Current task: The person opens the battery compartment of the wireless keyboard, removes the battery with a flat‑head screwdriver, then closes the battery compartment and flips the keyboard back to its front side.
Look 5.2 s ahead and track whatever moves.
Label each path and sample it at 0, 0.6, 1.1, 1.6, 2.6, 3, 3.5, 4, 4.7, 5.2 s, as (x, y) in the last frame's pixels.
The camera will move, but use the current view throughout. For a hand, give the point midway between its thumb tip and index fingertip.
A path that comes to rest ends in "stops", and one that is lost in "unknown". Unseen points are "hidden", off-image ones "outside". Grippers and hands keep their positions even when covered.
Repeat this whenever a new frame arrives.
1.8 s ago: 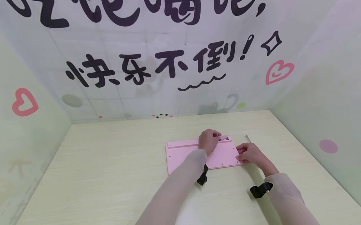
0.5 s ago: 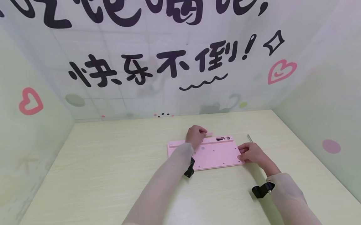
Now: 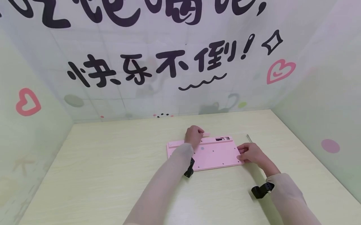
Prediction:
left hand: (204, 134) (202, 134) (202, 134) (202, 134) (203, 138) (200, 141) stops

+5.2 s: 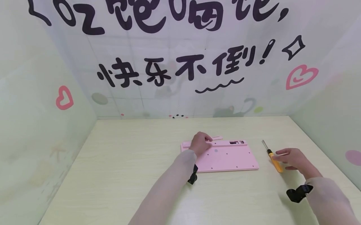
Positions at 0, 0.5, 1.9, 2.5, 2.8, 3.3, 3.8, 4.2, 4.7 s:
yellow-handled flat-head screwdriver: (273, 157) (273, 157) (265, 149) (263, 146) (261, 145) (258, 144) (257, 141) (256, 137) (252, 133)
right hand: (277, 157) (275, 160) (268, 153) (265, 149) (264, 148) (263, 146) (261, 143) (259, 138) (255, 133)

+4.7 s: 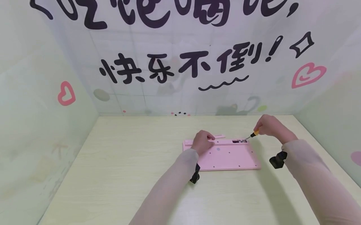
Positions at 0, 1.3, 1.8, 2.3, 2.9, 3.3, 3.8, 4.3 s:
yellow-handled flat-head screwdriver: (256, 133) (253, 132) (246, 130) (252, 133) (256, 134) (255, 132) (244, 130) (245, 130)
right hand: (259, 133) (256, 132) (247, 127) (253, 133) (256, 134) (256, 132) (242, 128) (244, 129)

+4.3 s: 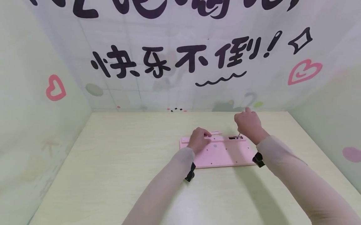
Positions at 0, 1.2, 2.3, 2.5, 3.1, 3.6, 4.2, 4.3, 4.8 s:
yellow-handled flat-head screwdriver: (243, 128) (247, 128) (250, 128) (249, 128) (249, 127) (248, 128) (243, 126) (245, 125) (251, 128)
right hand: (242, 126) (248, 125) (250, 130) (250, 130) (249, 128) (251, 127) (246, 119) (248, 120) (251, 128)

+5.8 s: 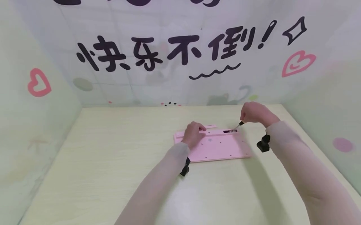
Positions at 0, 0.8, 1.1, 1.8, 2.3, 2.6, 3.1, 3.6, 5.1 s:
yellow-handled flat-head screwdriver: (244, 121) (250, 128) (253, 126) (260, 130) (266, 132) (267, 134) (270, 135) (274, 136) (276, 144)
left hand: (207, 133) (207, 133) (207, 133) (207, 133) (210, 133) (219, 133) (229, 132) stops
right hand: (247, 122) (253, 129) (254, 128) (258, 129) (261, 133) (262, 134) (264, 136) (266, 137) (267, 147)

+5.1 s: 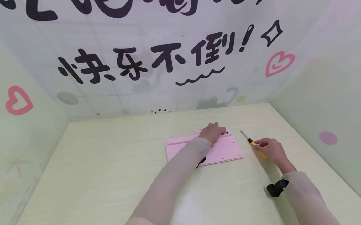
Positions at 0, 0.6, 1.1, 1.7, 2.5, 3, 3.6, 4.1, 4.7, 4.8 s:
yellow-handled flat-head screwdriver: (254, 144) (256, 145) (256, 145) (249, 135) stops
right hand: (256, 146) (256, 146) (257, 145) (248, 141) (233, 144) stops

